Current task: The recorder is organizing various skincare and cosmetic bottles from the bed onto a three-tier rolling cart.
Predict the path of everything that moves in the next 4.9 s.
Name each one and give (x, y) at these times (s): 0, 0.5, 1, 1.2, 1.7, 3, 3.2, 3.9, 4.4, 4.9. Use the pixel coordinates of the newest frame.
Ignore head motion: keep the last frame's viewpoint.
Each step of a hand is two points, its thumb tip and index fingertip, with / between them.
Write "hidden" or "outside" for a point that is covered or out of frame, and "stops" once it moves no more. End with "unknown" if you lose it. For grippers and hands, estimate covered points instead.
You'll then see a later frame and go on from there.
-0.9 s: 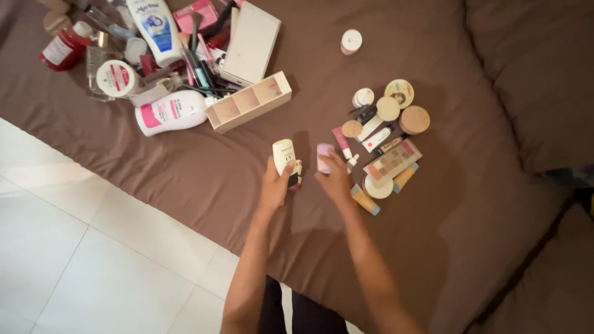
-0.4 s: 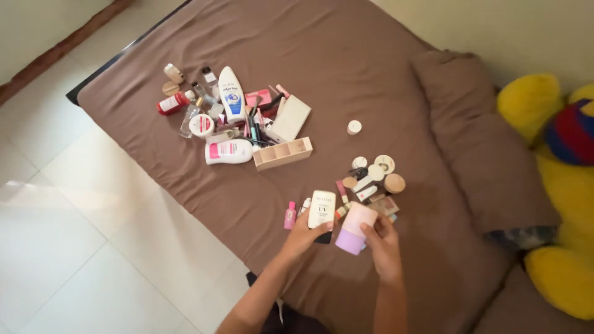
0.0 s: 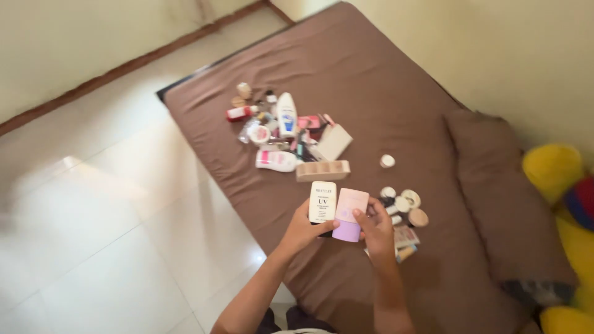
cream UV sunscreen bottle with black cap: (322, 207) (139, 247) outside outside outside outside outside outside outside outside
pink bottle with purple cap: (350, 215) (195, 207) outside outside outside outside outside outside outside outside
left hand: (337, 223)/(330, 201) (160, 257)/(148, 233) outside outside outside outside outside outside outside outside
right hand: (355, 211)/(356, 198) (198, 215)/(205, 192) outside/(4, 314) outside outside outside outside outside outside outside

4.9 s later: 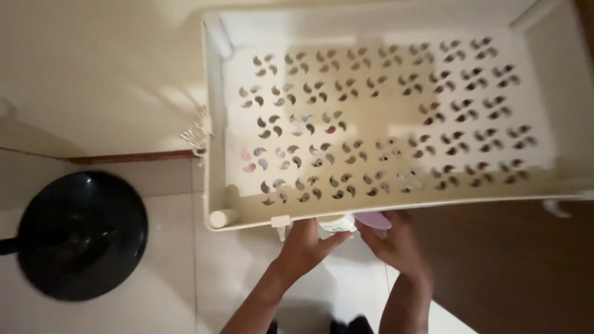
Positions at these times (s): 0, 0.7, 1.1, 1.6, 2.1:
cream UV sunscreen bottle with black cap: (335, 225) (318, 192) (325, 192) (368, 167) (385, 141)
pink bottle with purple cap: (372, 222) (348, 144) (349, 141) hidden hidden
left hand: (348, 234)/(337, 205) (324, 196)/(323, 175) (329, 197)/(332, 177) (369, 171)/(376, 145) (384, 144)/(399, 119)
right hand: (361, 226)/(363, 205) (347, 151)/(354, 114) (350, 147)/(350, 119) (404, 125)/(413, 115) (398, 115)/(408, 102)

